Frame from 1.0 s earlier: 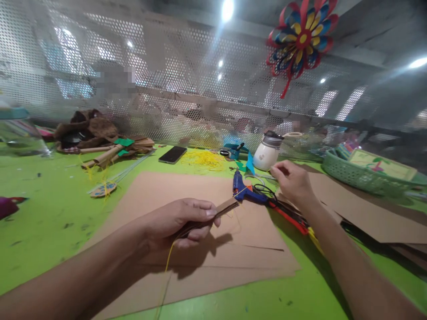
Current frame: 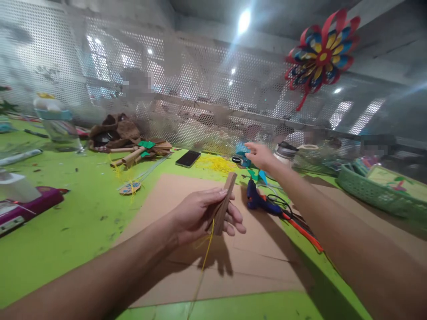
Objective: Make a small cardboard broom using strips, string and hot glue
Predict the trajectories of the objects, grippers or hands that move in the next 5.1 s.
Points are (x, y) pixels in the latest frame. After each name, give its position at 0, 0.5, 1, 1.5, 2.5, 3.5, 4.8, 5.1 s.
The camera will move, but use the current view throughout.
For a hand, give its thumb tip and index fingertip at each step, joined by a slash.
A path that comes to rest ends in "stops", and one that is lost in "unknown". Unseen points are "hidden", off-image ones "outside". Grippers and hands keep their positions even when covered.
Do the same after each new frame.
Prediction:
bundle of brown cardboard strips: (224, 204) (214, 189) (211, 185) (211, 187) (213, 188) (215, 201) (232, 227) (228, 220)
yellow string: (208, 249) (212, 247) (222, 244) (216, 248) (219, 244) (230, 237) (219, 246) (214, 242)
left hand: (227, 194)/(234, 201) (216, 187)/(218, 183) (212, 183)/(217, 180) (213, 185)/(217, 186) (212, 184)/(216, 186) (218, 194)/(218, 201) (237, 213)/(244, 223) (232, 207)/(236, 219)
right hand: (247, 148)/(247, 147) (212, 237)/(213, 252) (218, 248)/(226, 269) (217, 260)/(225, 279) (222, 256)/(231, 271) (233, 231)/(240, 247) (230, 202)/(239, 213) (239, 196)/(243, 213)

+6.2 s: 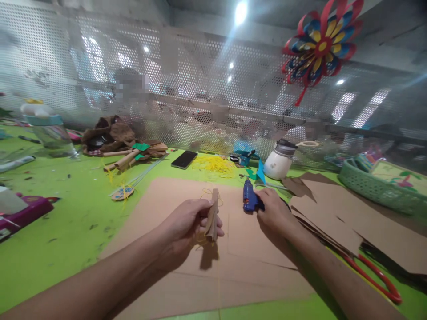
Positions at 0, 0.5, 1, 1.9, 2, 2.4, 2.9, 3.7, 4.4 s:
yellow string: (203, 242) (210, 245) (212, 247) (214, 249) (214, 249) (214, 250) (215, 251) (216, 254) (217, 262)
blue hot glue gun: (251, 197) (269, 210) (256, 217) (256, 214) (256, 214) (257, 213) (258, 215) (258, 211) (255, 226)
right hand: (261, 208)/(253, 196) (273, 223)/(261, 224) (257, 228)/(246, 230) (257, 224)/(259, 236) (258, 224)/(260, 237) (258, 223)/(263, 238) (259, 225)/(264, 241) (260, 220)/(266, 240) (260, 235)/(267, 254)

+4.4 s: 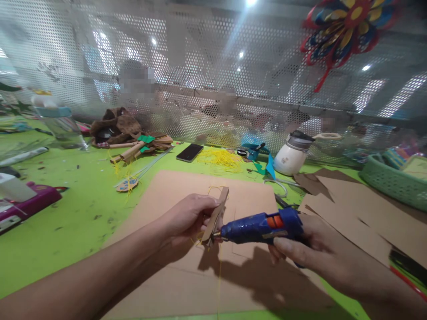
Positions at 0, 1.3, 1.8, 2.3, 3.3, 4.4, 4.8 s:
bundle of brown cardboard strips: (216, 216) (216, 216) (216, 217) (216, 217) (216, 218) (222, 214) (217, 199)
yellow string: (220, 262) (221, 267) (222, 267) (222, 268) (223, 264) (207, 245) (218, 251)
blue hot glue gun: (265, 228) (262, 228) (263, 228) (263, 225) (266, 211) (261, 182) (257, 187)
left hand: (222, 206)/(221, 216) (223, 206)/(222, 214) (223, 206)/(222, 214) (223, 206)/(223, 213) (222, 204)/(225, 217) (226, 205)/(226, 215) (219, 193)/(217, 197)
right hand: (271, 239)/(277, 259) (269, 239)/(279, 260) (269, 241)/(277, 262) (268, 236)/(277, 257) (269, 221)/(278, 248) (262, 190)/(260, 183) (242, 206)/(238, 212)

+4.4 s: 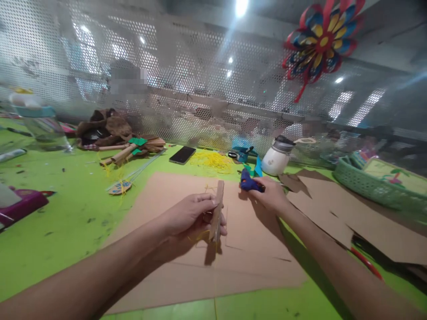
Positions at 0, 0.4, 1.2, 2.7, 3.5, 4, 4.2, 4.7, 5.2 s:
bundle of brown cardboard strips: (217, 212) (212, 198) (214, 197) (216, 185) (213, 192) (212, 193) (212, 192) (214, 196) (214, 201)
yellow string: (204, 240) (214, 245) (211, 238) (220, 239) (221, 239) (220, 243) (220, 242) (222, 244) (220, 248)
left hand: (220, 203)/(220, 212) (213, 193)/(212, 197) (214, 188)/(218, 191) (220, 190)/(221, 191) (227, 201)/(220, 198) (223, 197)/(217, 195) (221, 195)/(217, 195) (223, 196)/(218, 199) (221, 197)/(217, 200)
right hand: (251, 190)/(250, 184) (235, 203)/(231, 209) (225, 224)/(219, 205) (222, 205)/(220, 212) (223, 209)/(220, 217) (221, 213)/(220, 223) (222, 213)/(220, 221) (221, 212)/(221, 224) (217, 215)/(216, 227)

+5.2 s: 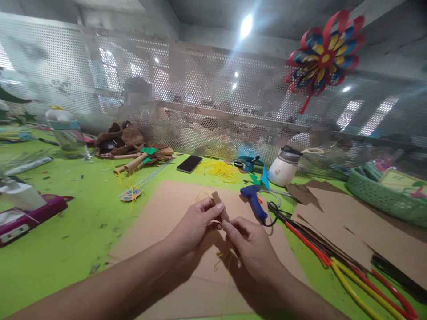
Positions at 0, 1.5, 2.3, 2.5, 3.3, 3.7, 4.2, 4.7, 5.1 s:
bundle of brown cardboard strips: (221, 210) (221, 209) (217, 205) (217, 205) (215, 211) (218, 206) (218, 200) (220, 205) (210, 193)
yellow string: (226, 259) (228, 259) (232, 261) (232, 263) (229, 264) (233, 260) (235, 245) (232, 242) (245, 244)
left hand: (227, 205)/(223, 209) (231, 210)/(223, 213) (232, 212)/(226, 213) (233, 212)/(227, 213) (208, 182)/(203, 191) (205, 178)/(205, 186) (227, 214)/(227, 197) (224, 206)/(226, 201) (207, 190)/(209, 187)
right hand: (223, 224)/(222, 236) (225, 226)/(226, 241) (227, 225)/(229, 241) (227, 226)/(231, 244) (225, 230)/(230, 246) (230, 225)/(232, 241) (239, 219)/(229, 215) (239, 219)/(232, 217) (240, 216)/(239, 220)

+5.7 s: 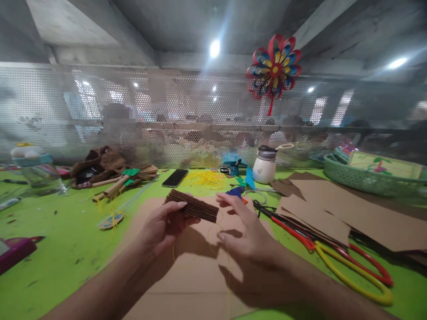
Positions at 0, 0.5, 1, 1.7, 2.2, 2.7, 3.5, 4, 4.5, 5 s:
bundle of brown cardboard strips: (192, 205) (197, 207) (199, 210) (206, 207) (205, 236) (224, 196) (228, 179) (213, 205) (217, 229) (213, 230)
yellow string: (225, 247) (225, 246) (218, 246) (162, 186) (167, 239) (217, 235) (255, 257) (225, 269) (207, 265) (202, 264)
left hand: (187, 206)/(189, 198) (194, 210)/(199, 198) (197, 214)/(202, 202) unknown
right hand: (223, 234)/(217, 197) (221, 227)/(219, 200) (220, 225)/(213, 216) (226, 218)/(223, 222) (227, 236)/(227, 244) (239, 203)/(240, 209) (245, 195)/(244, 200) (218, 236)/(224, 245) (245, 208)/(233, 199) (247, 217)/(254, 228)

